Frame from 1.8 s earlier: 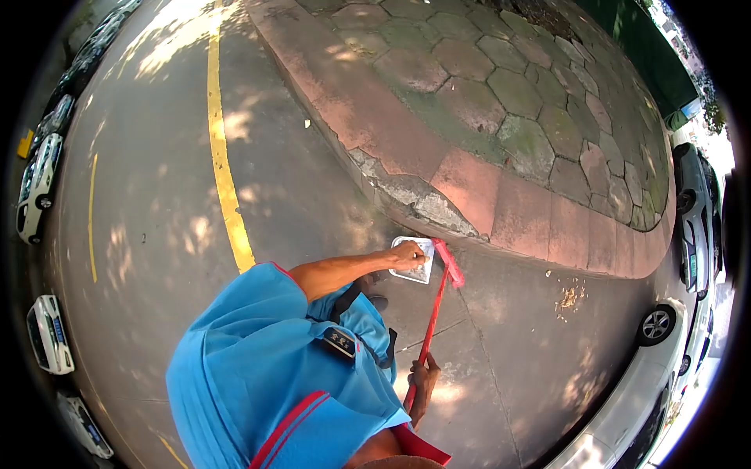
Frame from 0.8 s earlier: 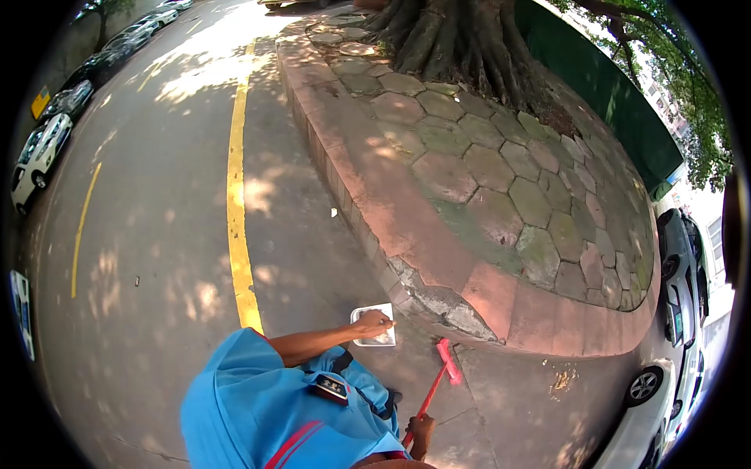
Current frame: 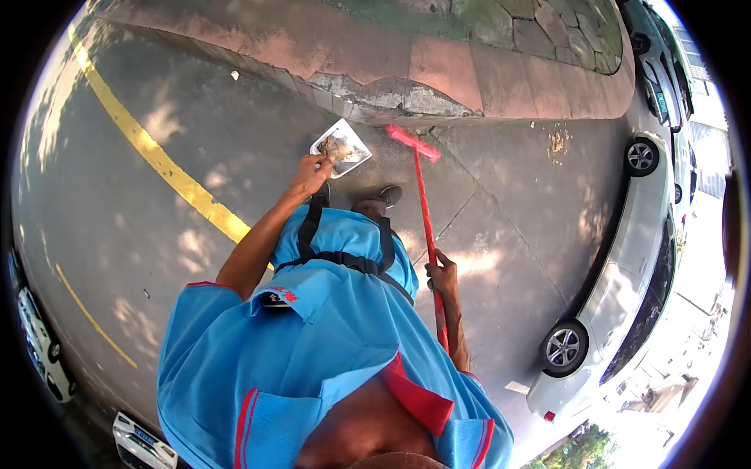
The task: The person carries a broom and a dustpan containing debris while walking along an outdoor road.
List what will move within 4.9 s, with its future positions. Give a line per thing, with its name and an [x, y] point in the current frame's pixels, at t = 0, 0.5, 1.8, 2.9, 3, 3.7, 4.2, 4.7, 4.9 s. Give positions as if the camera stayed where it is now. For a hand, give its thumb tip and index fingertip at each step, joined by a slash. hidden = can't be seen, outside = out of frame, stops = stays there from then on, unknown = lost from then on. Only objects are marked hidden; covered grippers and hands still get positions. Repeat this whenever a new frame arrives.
red broom: [425, 213] [418, 207] [404, 219] [418, 212] [428, 211] [403, 214] [415, 211] [402, 211] [434, 216]
right hand: [428, 266]/[436, 250] [414, 252]/[418, 238] [412, 279]/[417, 261] [422, 268]/[430, 249] [422, 256]/[431, 239] [412, 276]/[418, 257] [413, 257]/[417, 240] [416, 272]/[422, 254] [426, 254]/[435, 238]

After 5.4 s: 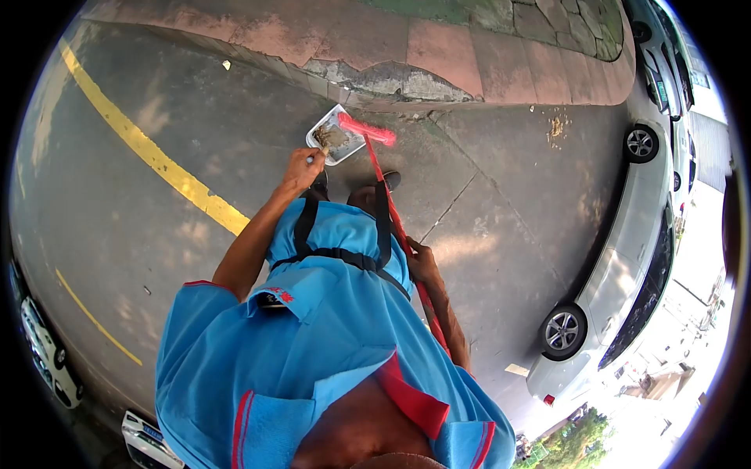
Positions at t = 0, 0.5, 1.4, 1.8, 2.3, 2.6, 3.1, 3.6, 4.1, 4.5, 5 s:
red broom: [388, 199] [432, 205] [432, 200] [400, 198] [421, 204] [419, 211] [387, 189] [394, 192] [370, 173] [351, 172] [329, 161]
white dustpan with debris: [336, 136] [338, 135] [339, 137] [340, 136] [340, 135] [340, 134] [329, 134] [311, 140] [305, 150] [297, 153] [269, 144]
left hand: [323, 153]/[320, 167] [324, 150]/[319, 165] [325, 154]/[322, 167] [324, 155]/[323, 167] [321, 151]/[319, 164] [322, 152]/[320, 164] [323, 153]/[321, 163] [324, 155]/[322, 158] [321, 156]/[319, 159] [315, 154]/[315, 154] [271, 149]/[275, 151]
right hand: [406, 254]/[410, 235] [425, 236]/[435, 220] [422, 241]/[430, 224] [403, 248]/[407, 230] [421, 253]/[430, 235] [417, 248]/[422, 234] [406, 250]/[411, 234] [404, 240]/[411, 225] [407, 241]/[411, 228] [386, 236]/[392, 221] [385, 217]/[381, 199]

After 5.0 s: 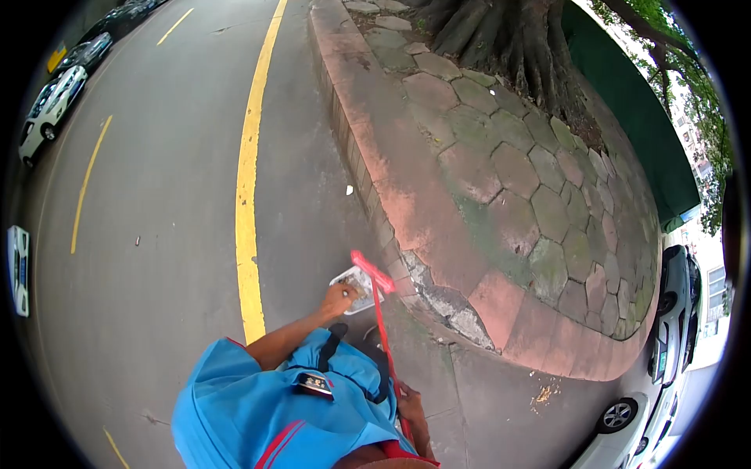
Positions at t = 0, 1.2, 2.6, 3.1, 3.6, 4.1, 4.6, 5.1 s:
red broom: [384, 334] [386, 301] [361, 258] [369, 212] [376, 214] [382, 199] [374, 208] [385, 220]
white dustpan with debris: [356, 290] [352, 277] [312, 239] [320, 226] [327, 213] stops
left hand: [355, 295]/[354, 297] [332, 265]/[335, 277] [309, 242]/[312, 253] [320, 237]/[324, 245] [317, 227]/[325, 236] stops
right hand: [393, 396]/[397, 383] [414, 336]/[408, 321] [392, 284]/[389, 273] [403, 229]/[395, 220] [417, 221]/[406, 219] [399, 211]/[395, 205] [408, 218]/[398, 215] [418, 228]/[410, 223]

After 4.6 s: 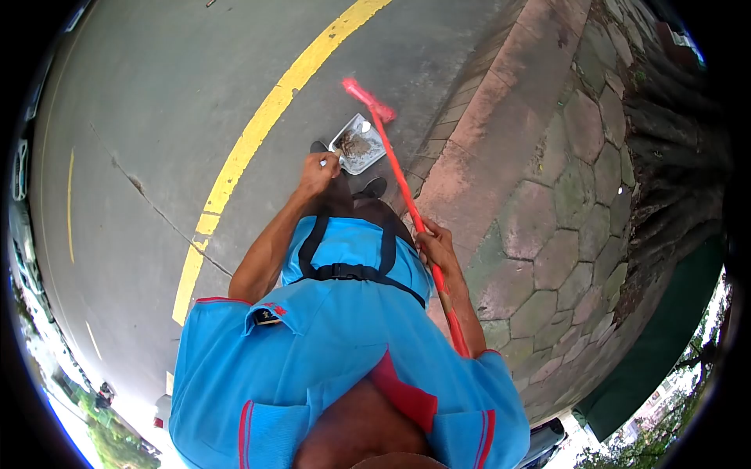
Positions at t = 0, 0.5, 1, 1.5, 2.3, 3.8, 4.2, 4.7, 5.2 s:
red broom: [405, 190] [405, 207] [432, 189] [412, 206] [403, 202] [425, 189] [414, 221] [432, 177] [414, 216]
small white scrap of litter: [365, 127] [365, 127] [365, 127] [365, 127] [365, 127] [365, 127] [365, 127] [365, 127] [363, 142]
right hand: [417, 237]/[419, 218] [417, 251]/[421, 231] [433, 226]/[438, 207] [427, 254]/[427, 235] [418, 249]/[416, 230] [424, 221]/[431, 206] [427, 264]/[429, 243] [431, 212]/[437, 195] [428, 262]/[427, 243]

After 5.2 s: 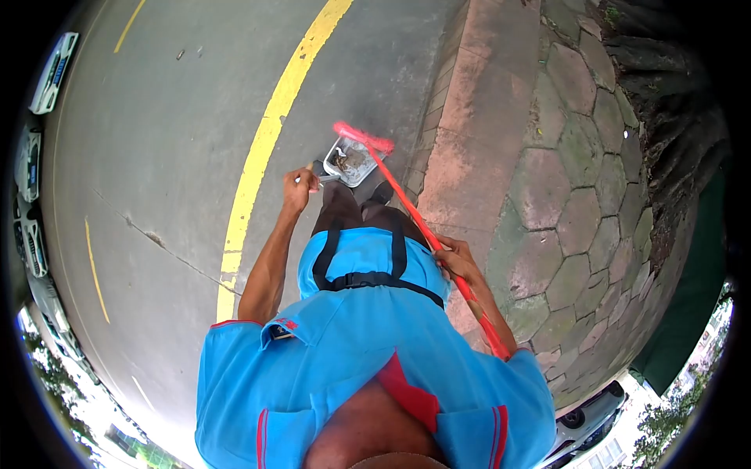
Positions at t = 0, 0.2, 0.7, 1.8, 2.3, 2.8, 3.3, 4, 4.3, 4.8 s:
red broom: [413, 211] [421, 190] [412, 203] [378, 173] [376, 111] [367, 157] [348, 117] [351, 50] [346, 56] [333, 29]
white dustpan with debris: [353, 159] [355, 158] [351, 159] [299, 136] [293, 130] [273, 128] [257, 126] [265, 96] [273, 83] [271, 85]
small white scrap of litter: [340, 152] [344, 150] [339, 151] [281, 132] [274, 129] [255, 127] [243, 128] [247, 99] [254, 82] [252, 84]
left hand: [309, 168]/[317, 181] [310, 169]/[316, 182] [311, 170]/[317, 185] [274, 143]/[283, 155] [267, 141]/[276, 154] [270, 139]/[279, 151] [267, 127]/[274, 135] [263, 106]/[273, 116] [267, 95]/[278, 105] [260, 93]/[272, 97]
right hand: [436, 254]/[433, 236] [435, 229]/[436, 209] [431, 247]/[431, 226] [411, 217]/[408, 202] [384, 135]/[387, 131] [402, 197]/[401, 177] [370, 151]/[370, 135] [376, 68]/[375, 62] [393, 71]/[387, 65] [378, 39]/[369, 36]

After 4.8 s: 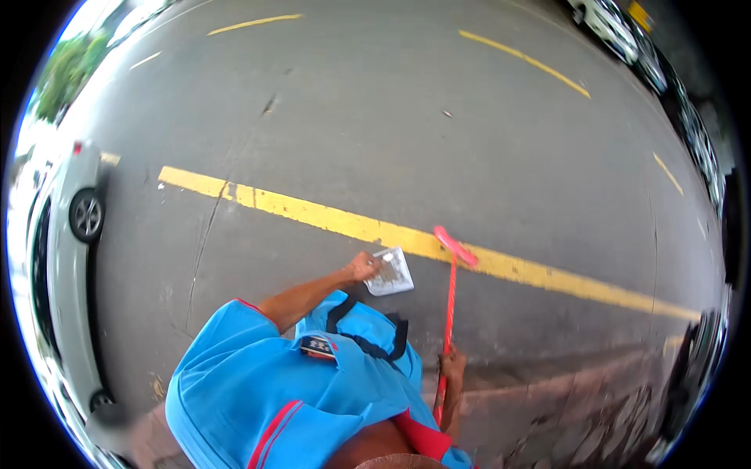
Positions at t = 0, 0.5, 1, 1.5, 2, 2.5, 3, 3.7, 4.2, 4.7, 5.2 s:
red broom: [451, 311] [417, 285] [432, 278] [397, 291] [447, 300] [408, 319] [448, 315] [422, 317] [415, 317] [444, 308] [439, 315]
white dustpan with debris: [390, 272] [366, 275] [359, 271] [357, 271] [376, 266] [380, 261] [383, 261] [386, 262] [397, 264] [409, 273] [405, 276]
right hand: [441, 354]/[446, 343] [423, 339]/[423, 336] [435, 320]/[434, 319] [417, 340]/[415, 339] [438, 330]/[442, 320] [408, 357]/[415, 347] [437, 339]/[444, 329] [420, 364]/[424, 352] [408, 355]/[417, 342] [422, 343]/[435, 330] [417, 345]/[421, 338]

